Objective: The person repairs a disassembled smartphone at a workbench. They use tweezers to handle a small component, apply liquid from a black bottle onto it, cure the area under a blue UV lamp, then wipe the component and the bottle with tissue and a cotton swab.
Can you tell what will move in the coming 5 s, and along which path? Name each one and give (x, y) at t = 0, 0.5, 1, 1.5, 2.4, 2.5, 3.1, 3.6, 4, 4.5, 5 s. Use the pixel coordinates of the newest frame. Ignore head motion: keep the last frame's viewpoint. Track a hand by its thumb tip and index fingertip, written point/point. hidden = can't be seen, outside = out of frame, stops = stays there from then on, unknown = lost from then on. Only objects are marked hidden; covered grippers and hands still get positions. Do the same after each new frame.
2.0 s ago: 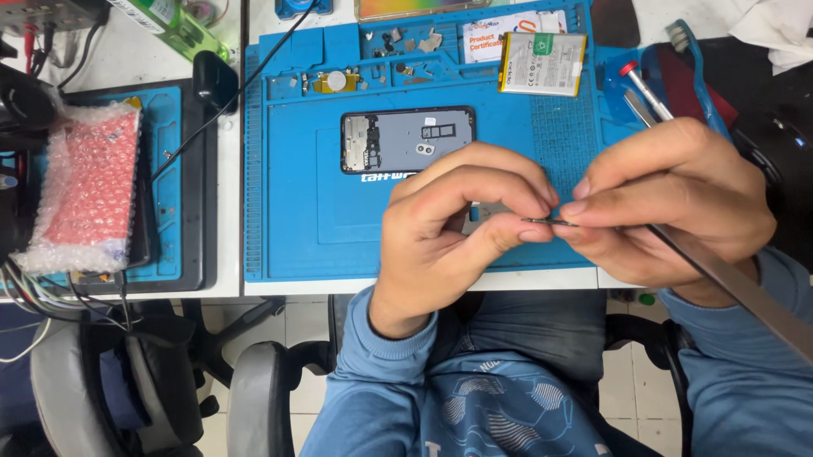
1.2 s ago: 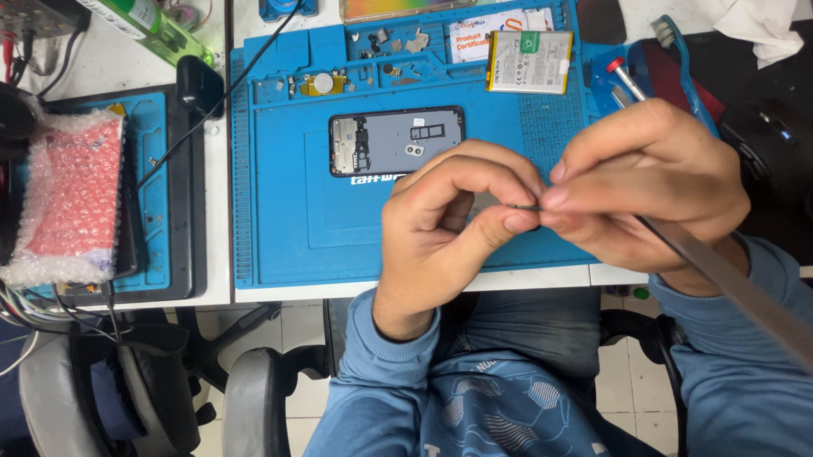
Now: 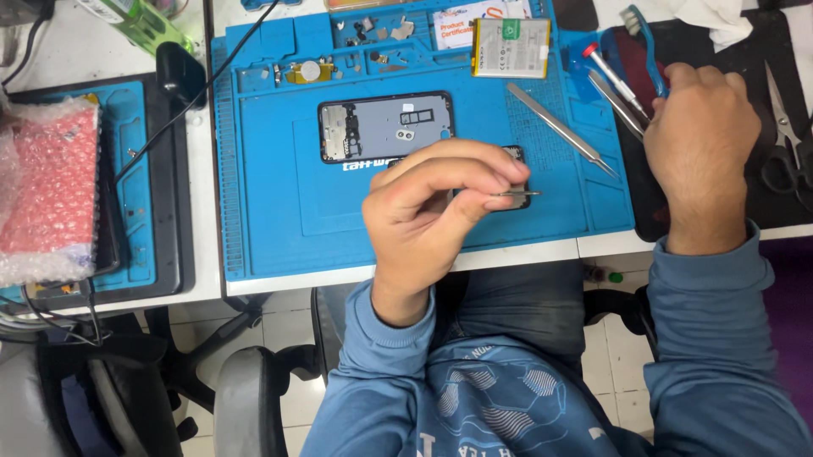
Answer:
small thin phone component: (514, 193) (523, 167) (511, 182) (498, 184) (491, 182) (505, 185) (525, 186) (530, 193) (533, 196) (534, 195) (540, 190)
straight steel tweezers: (560, 127) (560, 127) (560, 127) (560, 127) (571, 110) (653, 78) (699, 250) (669, 256) (667, 268) (666, 270) (664, 258)
blue toothbrush: (653, 63) (600, 186) (659, 100) (664, 72) (625, 96) stops
left hand: (495, 189)/(498, 182) (494, 173)/(495, 169) (492, 182)/(482, 181) (486, 184)/(469, 182) (478, 188)/(461, 184) (488, 194)/(472, 187) (514, 195)/(494, 190) (519, 203)/(496, 196) (521, 208)/(498, 201) (521, 203)/(501, 199) (518, 198)/(512, 196)
right hand: (661, 101)/(676, 81) (678, 169)/(666, 166) (701, 180)/(698, 168) (692, 128)/(685, 110) (598, 126)/(594, 111) (645, 106)/(642, 89) (598, 254)/(658, 221) (580, 247)/(631, 229) (565, 246)/(624, 248) (564, 263)/(614, 250) (572, 256)/(612, 239)

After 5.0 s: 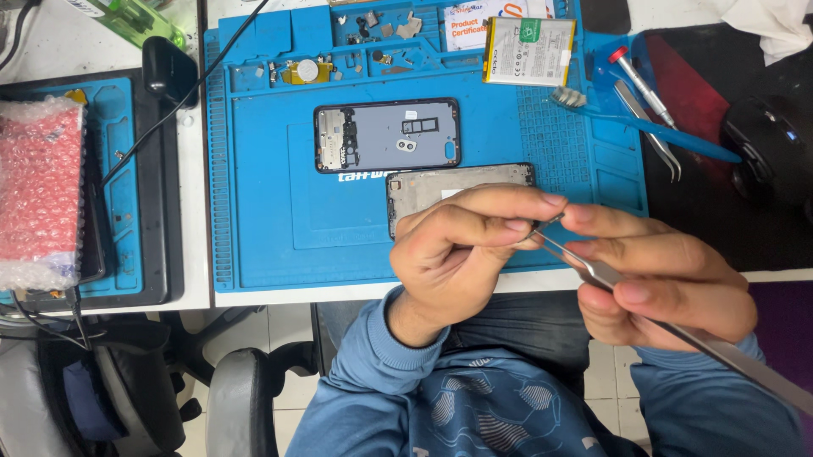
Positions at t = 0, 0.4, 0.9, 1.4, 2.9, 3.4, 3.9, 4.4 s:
small thin phone component: (546, 222) (548, 220) (535, 211) (466, 162) (298, 176) (301, 176) (274, 147) (281, 125)
straight steel tweezers: (680, 330) (680, 328) (738, 156) (628, 114) (604, 117) stops
silver phone screen frame: (460, 199) (460, 199) (460, 199) (460, 199) (460, 199) (460, 199) (460, 199) (433, 185)
dark phone back housing: (387, 136) (387, 136) (387, 136) (387, 136) (387, 136) (387, 136) (387, 136) (387, 118)
left hand: (522, 228)/(515, 225) (520, 226)/(515, 223) (524, 219)/(517, 210) (453, 170)/(450, 169) (286, 183)/(291, 175) (288, 185)/(292, 173) (269, 161)/(279, 157) (268, 142)/(275, 136)
right hand: (577, 288)/(622, 279) (584, 286)/(628, 277) (703, 178)/(690, 167) (639, 156)/(653, 109) unknown

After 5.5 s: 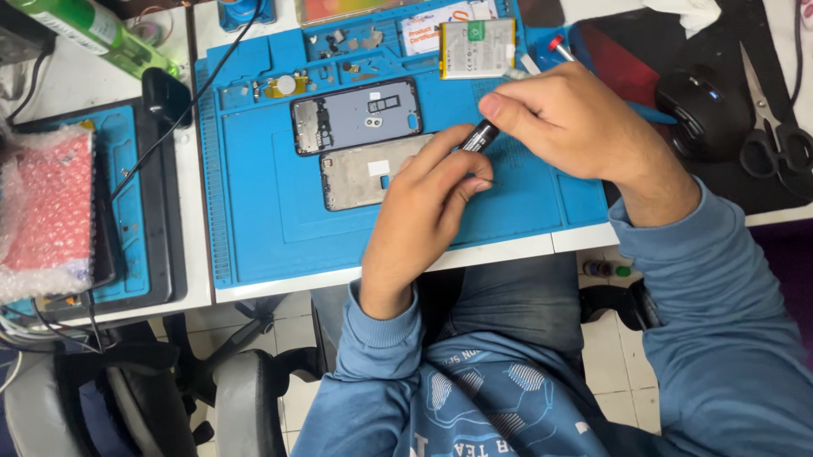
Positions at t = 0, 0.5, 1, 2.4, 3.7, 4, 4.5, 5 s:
small thin phone component: (485, 180) (470, 186) (402, 154) (473, 208) (485, 238) (486, 242) (485, 250) (485, 257)
straight steel tweezers: (542, 96) (542, 96) (542, 96) (514, 237) (520, 249) (519, 250) stops
black bottle: (478, 138) (461, 146) (377, 126) (471, 172) (481, 195) (481, 198) (481, 204) (479, 208)
small black bottle cap: hidden (488, 116) (454, 111) (445, 112) stops
left hand: (483, 180)/(481, 173) (471, 188)/(465, 180) (405, 155)/(396, 157) (462, 208)/(458, 207) (475, 238)/(471, 236) (474, 241)/(471, 239) (475, 252)/(470, 246) (473, 257)/(469, 251)
right hand: (489, 109)/(504, 118) (493, 132)/(484, 118) (455, 116)/(444, 93) (524, 247)/(509, 237) (516, 259)/(505, 254) (516, 260)/(504, 255) stops

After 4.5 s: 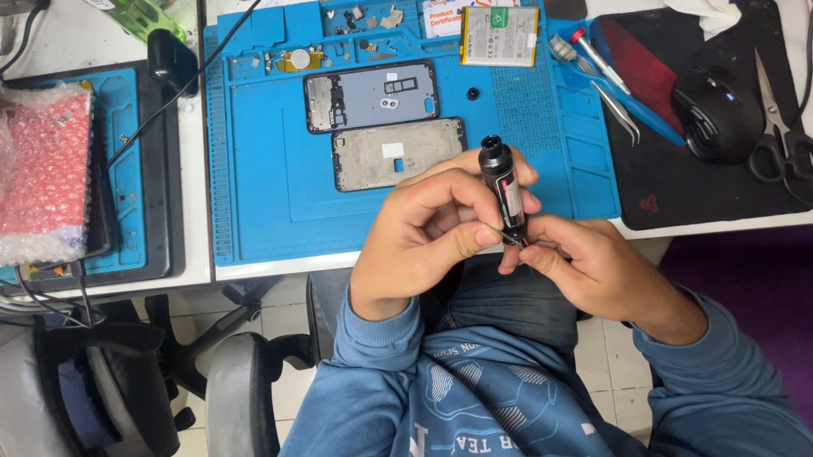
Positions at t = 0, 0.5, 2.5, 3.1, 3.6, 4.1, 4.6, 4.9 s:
right hand: (523, 256)/(510, 245) (521, 258)/(509, 246) (524, 259)/(509, 244) (523, 258)/(508, 245) (522, 258)/(507, 243) (522, 259)/(506, 244) (533, 255)/(512, 241) (545, 251)/(545, 203)

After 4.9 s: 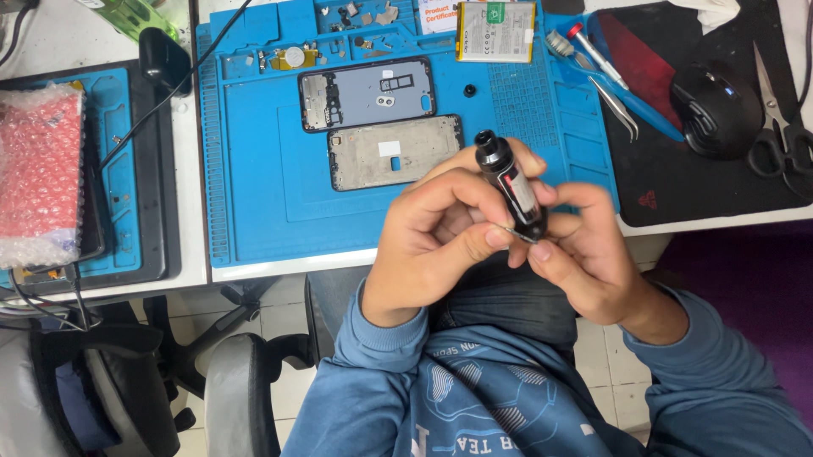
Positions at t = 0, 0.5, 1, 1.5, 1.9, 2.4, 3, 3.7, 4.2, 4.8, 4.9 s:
small thin phone component: (518, 235) (521, 237) (524, 237) (525, 237) (528, 237) (524, 241) (552, 226) (565, 239) (573, 244) (557, 216) (553, 212)
straight steel tweezers: hidden hidden hidden hidden hidden (592, 228) (756, 157) (715, 238) (715, 234) (729, 202) (730, 175)
black bottle: (512, 185) (513, 187) (515, 189) (516, 187) (519, 186) (497, 191) (531, 178) (538, 188) (549, 192) (537, 164) (516, 133)
left hand: (503, 233)/(501, 230) (506, 236)/(506, 230) (509, 237)/(508, 234) (513, 240)/(508, 235) (515, 240)/(511, 234) (508, 241)/(499, 242) (532, 234)/(528, 228) (554, 244)/(546, 236) (559, 249)/(555, 235) (539, 217)/(533, 210) (526, 184)/(521, 174)
right hand: (544, 250)/(543, 201) (541, 251)/(553, 202) (542, 250)/(550, 223) (543, 245)/(521, 231) (546, 243)/(523, 227) (582, 249)/(558, 226) (783, 168)/(795, 137) (664, 223)/(735, 199) (672, 220)/(743, 197) (718, 219)/(791, 187) (730, 194)/(776, 159)

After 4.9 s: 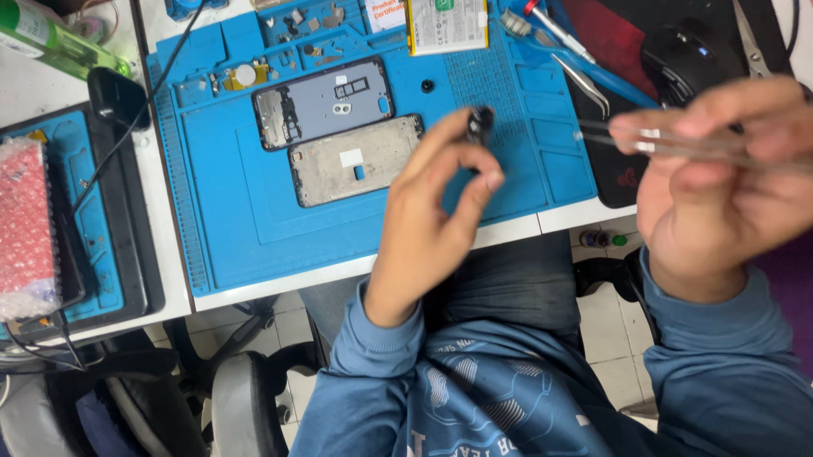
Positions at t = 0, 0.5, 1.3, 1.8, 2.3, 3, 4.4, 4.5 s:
small thin phone component: (520, 208) (492, 195) (432, 165) (439, 183) (439, 184) (445, 185) (463, 151) (465, 152)
straight steel tweezers: (705, 149) (691, 105) (596, 81) (579, 118) (575, 121) (577, 119) (583, 138) (582, 138)
black bottle: (478, 127) (475, 132) (455, 126) (430, 119) stops
left hand: (494, 179)/(487, 169) (492, 173)/(486, 165) (410, 155)/(416, 161) (421, 173)/(423, 178) (423, 173)/(422, 181) (423, 172)/(422, 180) (450, 168)/(435, 146) (453, 167)/(434, 142)
right hand: (706, 170)/(754, 126) (654, 115)/(711, 74) (616, 94)/(596, 53) (574, 139)/(565, 90) (571, 142)/(552, 96) (592, 129)/(580, 74) (511, 164)/(549, 132) (513, 164)/(551, 131)

